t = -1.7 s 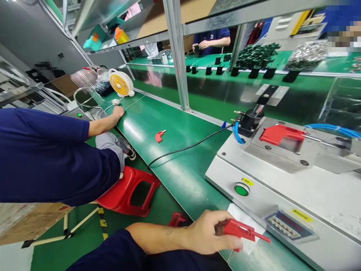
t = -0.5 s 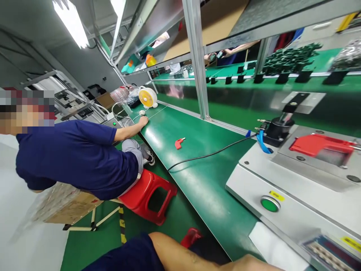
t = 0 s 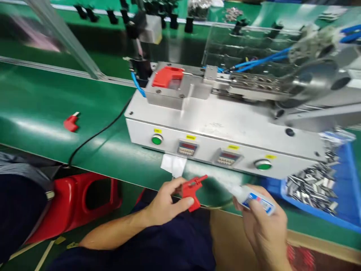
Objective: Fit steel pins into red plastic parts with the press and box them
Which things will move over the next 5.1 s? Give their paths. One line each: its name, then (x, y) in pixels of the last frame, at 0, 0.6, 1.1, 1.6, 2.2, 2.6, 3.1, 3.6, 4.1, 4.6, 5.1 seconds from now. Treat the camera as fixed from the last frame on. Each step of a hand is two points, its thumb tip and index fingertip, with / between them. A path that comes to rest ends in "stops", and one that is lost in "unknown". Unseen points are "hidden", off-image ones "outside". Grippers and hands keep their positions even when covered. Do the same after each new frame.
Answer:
red plastic part: (191, 192) (193, 194) (193, 195) (192, 195) (192, 194) (189, 192) (167, 187) (168, 184) (169, 185) (174, 176) (175, 174)
white glue bottle: (252, 199) (246, 201) (245, 201) (244, 201) (240, 202) (233, 195) (219, 197) stops
steel pin: hidden hidden hidden hidden hidden hidden hidden hidden outside (242, 90) (198, 67)
left hand: (195, 197)/(192, 194) (196, 200)/(194, 197) (196, 200)/(194, 196) (195, 199)/(193, 196) (194, 199)/(193, 196) (190, 197)/(189, 193) (169, 191)/(168, 183) (169, 187)/(170, 181) (169, 187)/(171, 182) (174, 181)/(177, 178) (173, 179)/(176, 175)
right hand: (250, 197)/(241, 191) (236, 194)/(234, 194) (236, 194)/(233, 194) (235, 194)/(233, 193) (231, 194)/(229, 194) (225, 196)/(228, 189) (228, 213)/(224, 194) (303, 181)/(293, 173) outside/(357, 182) (250, 90)/(237, 96) (209, 60)/(197, 69)

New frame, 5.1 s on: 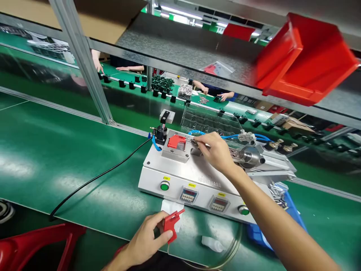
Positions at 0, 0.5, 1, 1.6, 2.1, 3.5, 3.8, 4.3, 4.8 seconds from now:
red plastic part: (171, 223) (171, 224) (173, 225) (172, 227) (165, 212) (182, 141) (182, 141) (179, 141) (179, 142)
red plastic part: (176, 141) (176, 141) (173, 138) (215, 177) (220, 180) stops
left hand: (170, 230)/(171, 224) (169, 230)/(169, 229) (170, 231)/(168, 231) (170, 232)/(170, 231) (167, 217)/(166, 205) (180, 143)/(181, 142) (177, 141)/(173, 145) (177, 145)/(174, 146) (176, 145)/(173, 148)
right hand: (199, 140)/(191, 141) (192, 142)/(186, 141) (180, 134)/(178, 136) (224, 178)/(220, 177) (240, 204)/(237, 191) (239, 226)/(233, 221) (238, 223)/(231, 219) (241, 226)/(234, 222) (248, 222)/(241, 215)

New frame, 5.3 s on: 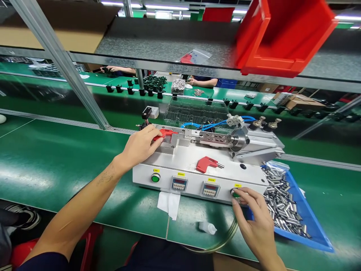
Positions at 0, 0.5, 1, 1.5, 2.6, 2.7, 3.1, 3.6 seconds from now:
left hand: (160, 136)/(159, 139) (160, 136)/(160, 139) (159, 136)/(160, 138) (157, 141)/(160, 139) (153, 181)/(158, 177) (152, 184)/(158, 182) (149, 183)/(154, 184) (153, 177)/(156, 175)
right hand: (235, 198)/(232, 189) (235, 197)/(232, 188) (235, 197)/(232, 188) (237, 196)/(234, 188) (238, 197)/(235, 193) (241, 198)/(238, 195) (241, 197)/(239, 195) (237, 191)/(236, 190)

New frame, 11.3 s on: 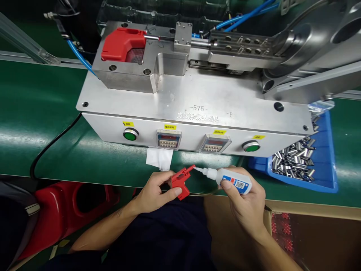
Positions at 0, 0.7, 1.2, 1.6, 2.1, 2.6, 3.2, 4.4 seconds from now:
red plastic part: (180, 183) (181, 183) (180, 182) (180, 183) (177, 190) (178, 188) (181, 190) (182, 187)
white glue bottle: (232, 181) (232, 182) (226, 184) (217, 179) (211, 179) stops
steel pin: hidden hidden hidden hidden hidden hidden (331, 159) (237, 184)
left hand: (182, 187)/(176, 190) (182, 187)/(176, 190) (182, 187)/(176, 190) (181, 188)/(178, 189) (178, 193)/(180, 188) (179, 194)/(181, 188) (180, 193)/(182, 191) (183, 192)/(181, 190)
right hand: (221, 175)/(218, 175) (218, 176)/(216, 175) (214, 179)/(213, 178) (209, 182)/(213, 175) (216, 191)/(218, 164) (298, 160)/(283, 151) (322, 157)/(313, 151) (236, 183)/(230, 179)

